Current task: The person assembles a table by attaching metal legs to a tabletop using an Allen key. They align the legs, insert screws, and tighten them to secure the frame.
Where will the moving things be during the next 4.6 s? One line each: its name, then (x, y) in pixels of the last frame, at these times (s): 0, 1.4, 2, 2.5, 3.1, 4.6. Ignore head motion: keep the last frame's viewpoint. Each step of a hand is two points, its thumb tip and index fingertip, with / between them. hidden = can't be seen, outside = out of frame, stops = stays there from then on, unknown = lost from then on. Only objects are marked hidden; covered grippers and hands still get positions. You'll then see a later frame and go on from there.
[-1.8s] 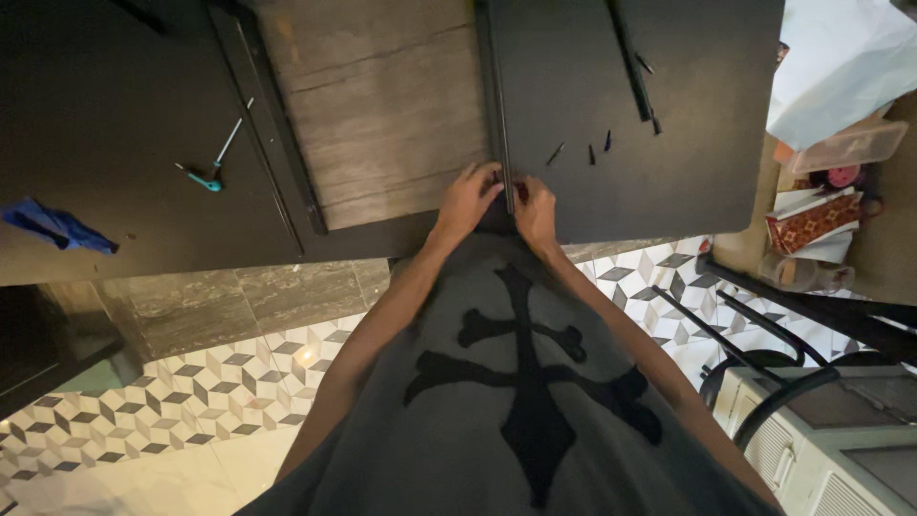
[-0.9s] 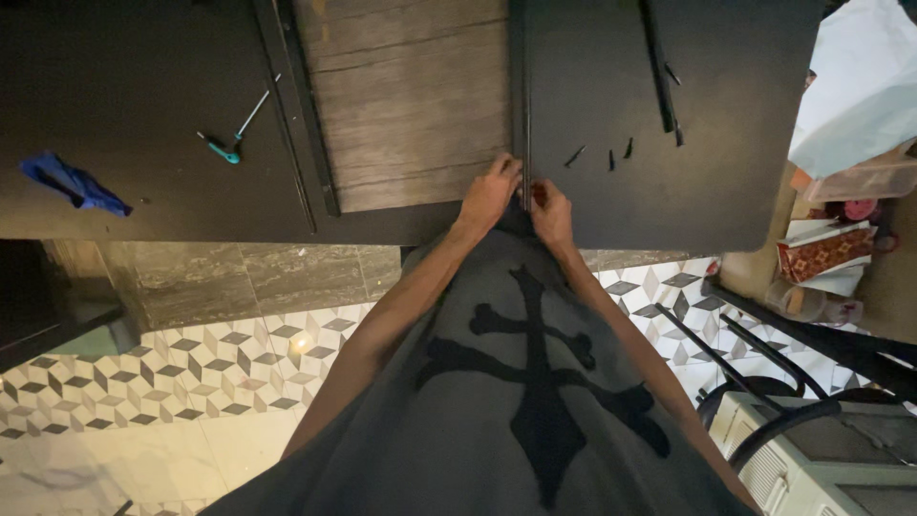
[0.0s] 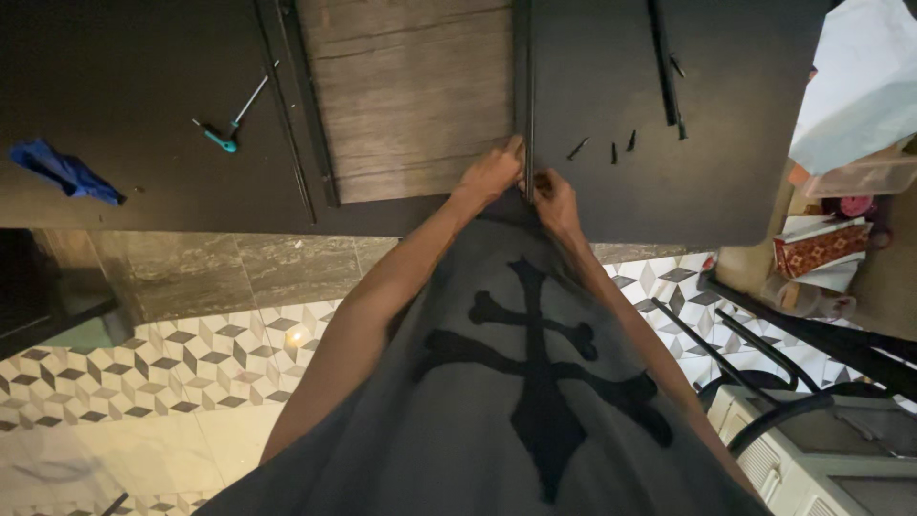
wooden tabletop with black metal frame: (415, 86) (387, 73) stops
black metal crossbar: (662, 60) (643, 50) (455, 98) (382, 77) (393, 74) (369, 72)
left hand: (521, 162)/(519, 148) (439, 152)/(443, 149) (419, 102)/(439, 103) (369, 88)/(381, 93) (366, 89)/(379, 90) (413, 86)/(409, 67)
right hand: (525, 184)/(533, 180) (639, 145)/(634, 146) (574, 130)/(569, 116) (472, 77)/(457, 56) (473, 96)/(508, 64) (472, 64)/(495, 79)

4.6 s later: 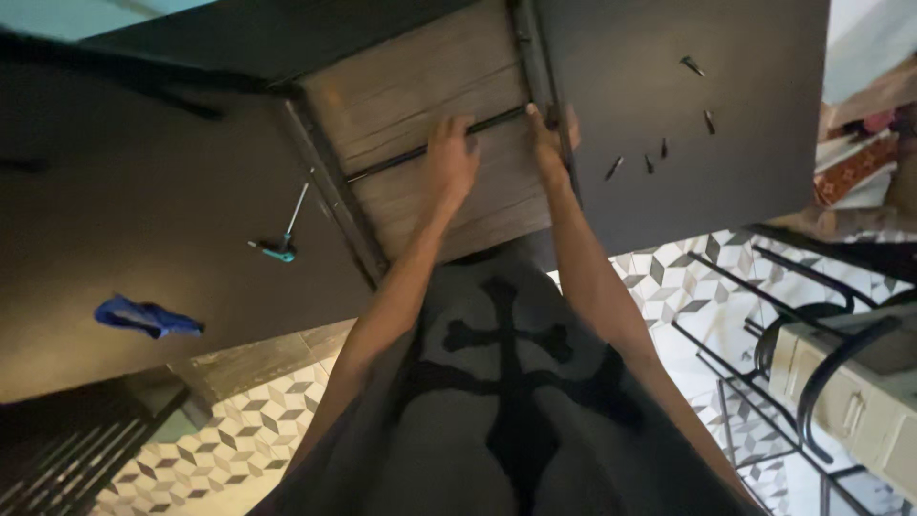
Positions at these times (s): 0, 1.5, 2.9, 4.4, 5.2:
black screw: (649, 163) (649, 163) (557, 115) hidden hidden
left hand: (474, 143)/(466, 126) (508, 117)/(507, 100) (527, 130)/(527, 109) stops
right hand: (528, 106)/(548, 112) (536, 181)/(543, 179) (575, 108)/(573, 99) (567, 108)/(562, 107) (562, 114)/(561, 119)

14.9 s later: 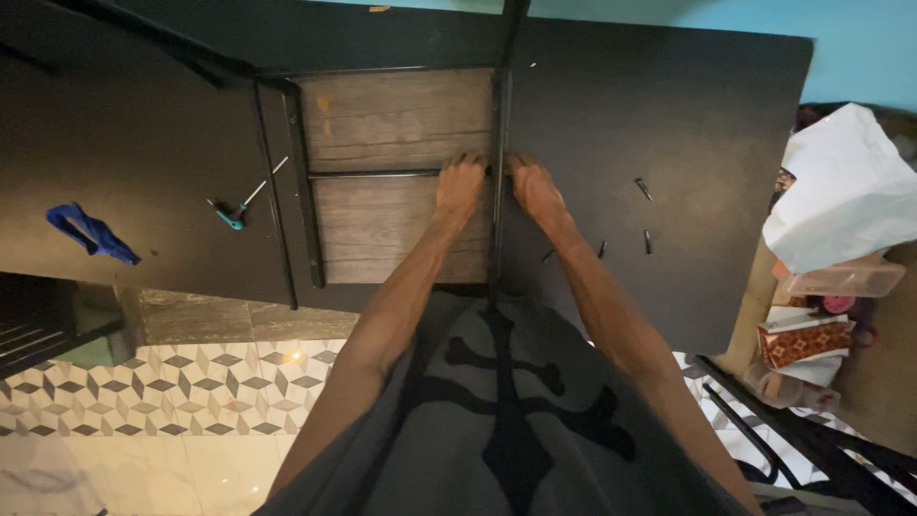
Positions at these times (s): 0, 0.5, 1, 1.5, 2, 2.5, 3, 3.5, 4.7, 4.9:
black screw: (602, 249) (602, 249) (602, 249) (602, 249) (602, 249) (628, 246) (413, 254) (177, 191) (242, 176) (246, 176)
left hand: (476, 176)/(481, 161) (476, 177)/(481, 158) (479, 172)/(483, 161) (459, 193)/(456, 178) (480, 257)/(485, 246) (477, 268)/(482, 256) (427, 247)/(437, 238) (214, 191)/(219, 182) (276, 175)/(277, 168) (278, 175)/(280, 168)
right hand: (516, 171)/(511, 161) (515, 172)/(510, 161) (516, 172)/(513, 157) (593, 235)/(603, 242) (578, 251)/(588, 257) (628, 250)/(635, 250) (433, 255)/(438, 249) (317, 208)/(323, 198) (289, 203)/(299, 167) (292, 205)/(300, 168)

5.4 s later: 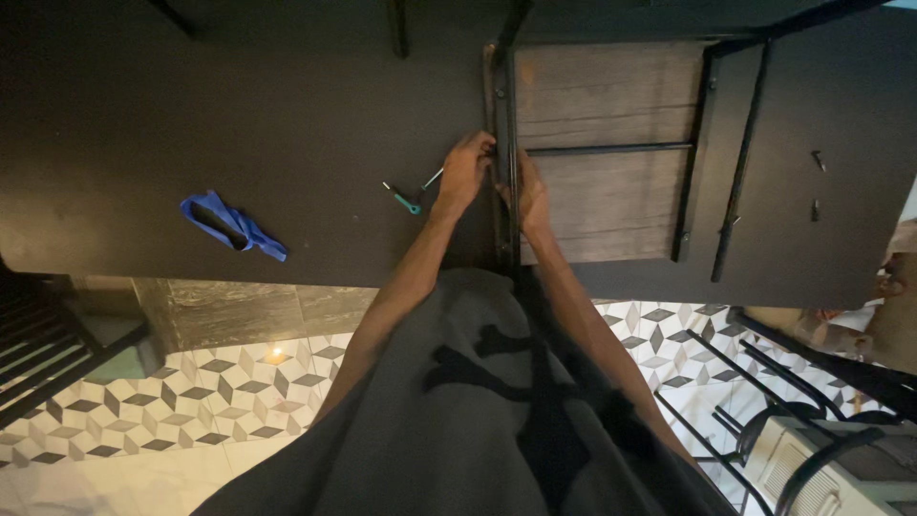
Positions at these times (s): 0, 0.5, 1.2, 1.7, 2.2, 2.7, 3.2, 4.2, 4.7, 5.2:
left hand: (485, 159)/(491, 141) (485, 158)/(488, 148) (489, 163)/(489, 143) (490, 162)/(486, 148) (491, 161)/(489, 147) (489, 159)/(487, 148) (490, 154)/(487, 147) (485, 156)/(484, 144) (489, 162)/(488, 146) (446, 169)/(442, 152)
right hand: (500, 184)/(519, 147) (499, 186)/(521, 147) (501, 185)/(521, 147) (498, 186)/(522, 149) (497, 186)/(520, 148) (499, 188)/(520, 150) (501, 184)/(521, 148) (497, 185)/(519, 146) (498, 180)/(523, 145) (495, 188)/(510, 171)

